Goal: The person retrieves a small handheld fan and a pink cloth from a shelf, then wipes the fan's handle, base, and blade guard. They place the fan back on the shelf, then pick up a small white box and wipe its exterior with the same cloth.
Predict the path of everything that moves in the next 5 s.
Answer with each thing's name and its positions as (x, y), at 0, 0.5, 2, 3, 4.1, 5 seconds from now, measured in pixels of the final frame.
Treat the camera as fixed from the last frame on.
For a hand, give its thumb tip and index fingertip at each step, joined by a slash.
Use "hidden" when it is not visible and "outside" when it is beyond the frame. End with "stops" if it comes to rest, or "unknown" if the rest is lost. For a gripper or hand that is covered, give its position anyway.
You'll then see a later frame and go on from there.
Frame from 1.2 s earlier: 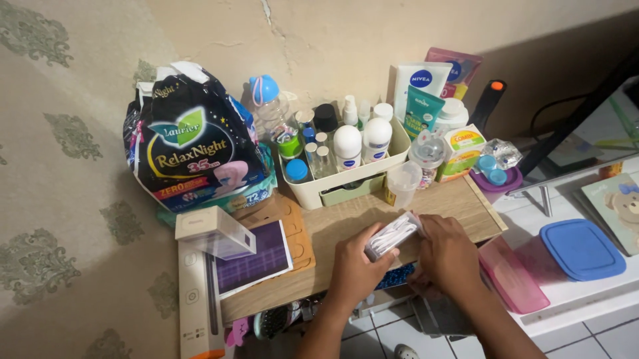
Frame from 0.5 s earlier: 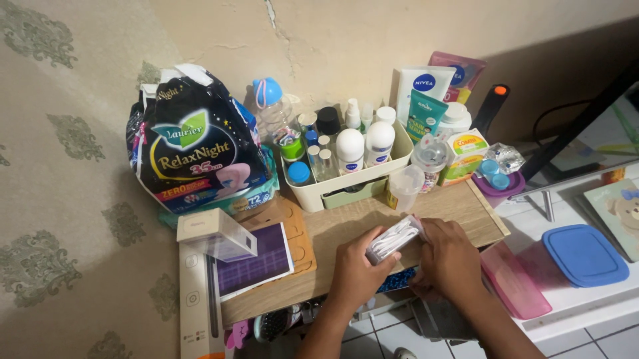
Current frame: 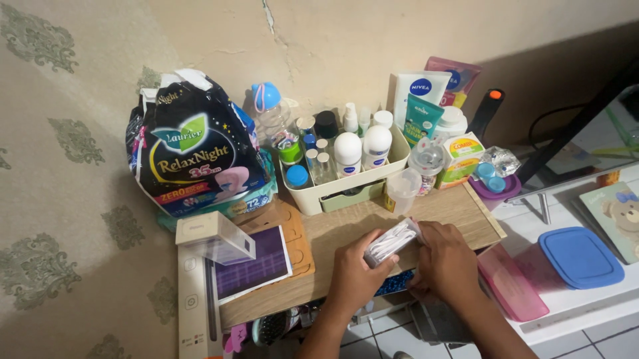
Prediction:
pink cloth: (419, 287) (420, 286) (416, 282) (420, 282) (418, 282) (412, 261)
left hand: (395, 258)/(385, 232) (396, 258)/(383, 230) (396, 258)/(381, 229) (393, 252)/(372, 212) (388, 269)/(384, 225) (396, 267)/(368, 211)
right hand: (428, 252)/(411, 220) (430, 252)/(412, 221) (429, 252)/(412, 220) (425, 258)/(415, 229) (415, 268)/(413, 222) (412, 266)/(392, 237)

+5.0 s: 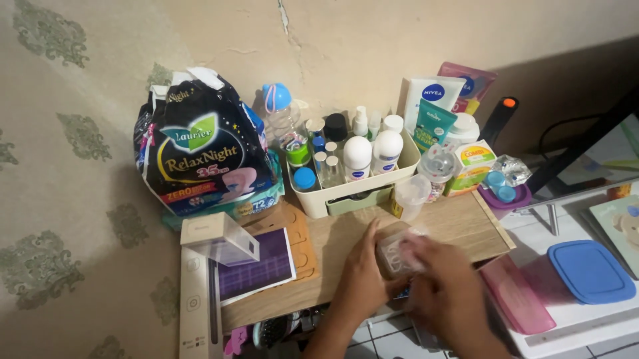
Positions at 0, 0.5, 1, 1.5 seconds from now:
small clear box of white floss picks: (399, 251) (408, 247) stops
pink cloth: (419, 269) (403, 257) (481, 301) (479, 272)
left hand: (403, 275)/(376, 217) (396, 266)/(388, 229) (400, 267)/(389, 233) (412, 268)/(392, 226)
right hand: (419, 275)/(400, 245) (411, 281)/(392, 250) (413, 275)/(396, 245) (473, 278)/(471, 218)

